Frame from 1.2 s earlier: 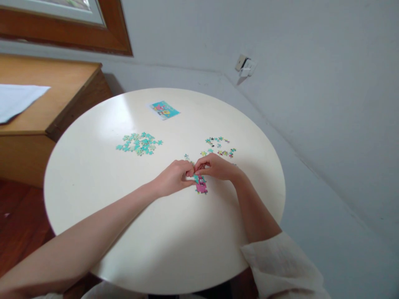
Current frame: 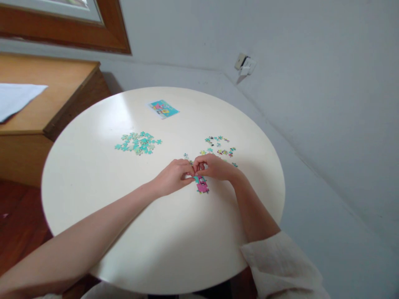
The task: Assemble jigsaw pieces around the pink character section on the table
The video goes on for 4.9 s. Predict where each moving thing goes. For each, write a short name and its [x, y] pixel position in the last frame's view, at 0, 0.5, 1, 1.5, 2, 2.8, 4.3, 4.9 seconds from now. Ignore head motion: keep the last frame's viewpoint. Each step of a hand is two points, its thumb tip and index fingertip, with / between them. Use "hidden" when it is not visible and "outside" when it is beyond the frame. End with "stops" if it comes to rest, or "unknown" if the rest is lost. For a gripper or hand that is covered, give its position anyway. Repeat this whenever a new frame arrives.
teal jigsaw piece: [196, 179] [196, 179] [196, 180] [192, 181] [188, 182] stops
left hand: [195, 179]/[194, 179] [188, 175]/[198, 178] [188, 176]/[198, 182] [188, 181]/[200, 185] [187, 188]/[201, 191] [201, 210]/[207, 187] [172, 222]/[186, 196] [181, 216]/[194, 195]
right hand: [197, 174]/[197, 174] [196, 168]/[200, 166] [196, 168]/[199, 166] [197, 168]/[200, 165] [196, 167]/[199, 165] [221, 140]/[223, 142] [226, 159]/[220, 153] [216, 159]/[218, 156]

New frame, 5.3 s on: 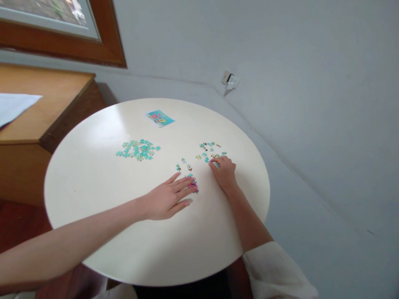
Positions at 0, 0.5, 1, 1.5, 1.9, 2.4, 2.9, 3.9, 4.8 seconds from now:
teal and pink jigsaw piece: [212, 162] [212, 162] [212, 162] [212, 162] [211, 163] [207, 162] [191, 168] [188, 177] [190, 176]
left hand: [190, 202]/[198, 188] [188, 211]/[200, 193] [186, 209]/[198, 191] [186, 206]/[195, 188] [186, 203]/[197, 188] [185, 200]/[194, 189] [181, 185]/[183, 187] [183, 182]/[186, 181] [186, 187]/[186, 190]
right hand: [211, 163]/[211, 162] [210, 164]/[207, 162] [210, 164]/[208, 164] [210, 165]/[210, 164] [209, 164]/[210, 164] [207, 164]/[204, 161] [191, 170]/[191, 167] [186, 177]/[185, 177] [190, 173]/[188, 174]

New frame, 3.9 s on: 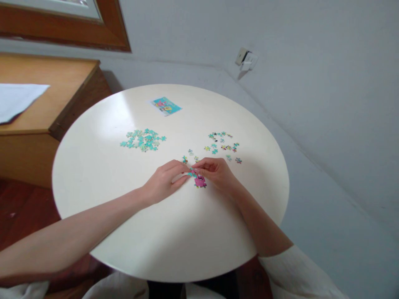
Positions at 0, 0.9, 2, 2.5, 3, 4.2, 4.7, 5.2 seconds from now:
left hand: [189, 175]/[192, 174] [193, 181]/[192, 184] [193, 181]/[193, 182] [192, 180]/[192, 182] [190, 179]/[190, 182] [192, 192]/[206, 179] [190, 179]/[200, 173] [184, 171]/[185, 174]
right hand: [192, 171]/[191, 170] [197, 166]/[195, 167] [201, 175]/[202, 177] [200, 175]/[204, 177] [200, 175]/[203, 177] [214, 154]/[215, 156] [216, 154]/[218, 155] [223, 151]/[226, 153]

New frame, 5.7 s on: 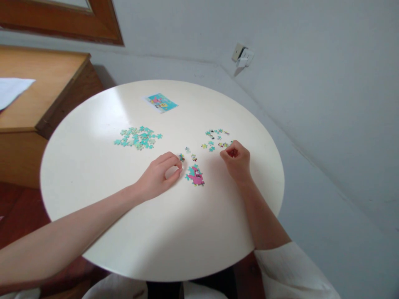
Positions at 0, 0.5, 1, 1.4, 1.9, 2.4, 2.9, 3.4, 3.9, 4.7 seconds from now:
right hand: [223, 152]/[229, 156] [225, 151]/[230, 155] [227, 149]/[231, 152] [232, 148]/[239, 154] [240, 144]/[244, 149] [240, 142]/[244, 148] [239, 142]/[243, 148] [230, 149]/[225, 144] [228, 150]/[227, 147] [225, 147]/[224, 144]

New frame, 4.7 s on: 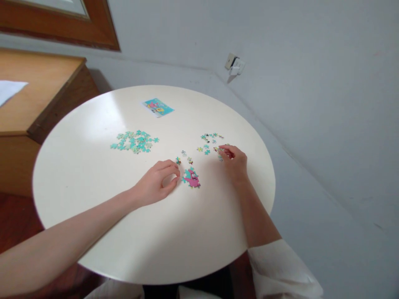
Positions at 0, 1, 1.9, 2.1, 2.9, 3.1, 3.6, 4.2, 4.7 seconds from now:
yellow-green jigsaw piece: [218, 150] [203, 182] [200, 191] stops
left hand: [177, 177]/[181, 180] [180, 195]/[199, 184] [182, 197]/[199, 186] [182, 196]/[200, 186] [183, 196]/[200, 186] [183, 197]/[200, 186] [189, 205]/[202, 190] [186, 204]/[198, 182] [199, 204]/[200, 175]
right hand: [220, 150]/[219, 147] [201, 177]/[207, 177] [200, 187]/[203, 189] [200, 186]/[203, 189] [201, 187]/[204, 190] [199, 187]/[206, 188] [209, 175]/[215, 181] [212, 176]/[216, 180] [228, 167]/[228, 173]

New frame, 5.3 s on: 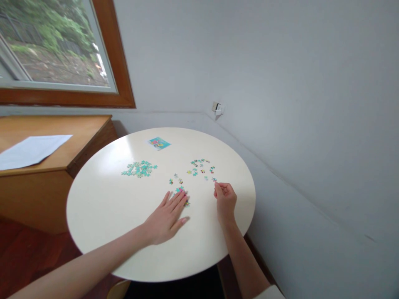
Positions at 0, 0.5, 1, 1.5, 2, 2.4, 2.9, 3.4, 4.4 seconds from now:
left hand: [186, 220]/[190, 197] [178, 206]/[182, 190] [174, 198]/[176, 188] [180, 207]/[184, 197] [179, 206]/[183, 197] [178, 206]/[182, 198] [178, 206]/[182, 198] [177, 206]/[182, 198] [179, 209]/[185, 200]
right hand: [216, 182]/[217, 186] [220, 177]/[219, 180] [212, 172]/[214, 173] [213, 173]/[213, 174] [212, 173]/[213, 173] [212, 172]/[213, 172] [217, 170]/[216, 167] [216, 171]/[216, 168] [216, 169]/[214, 166]

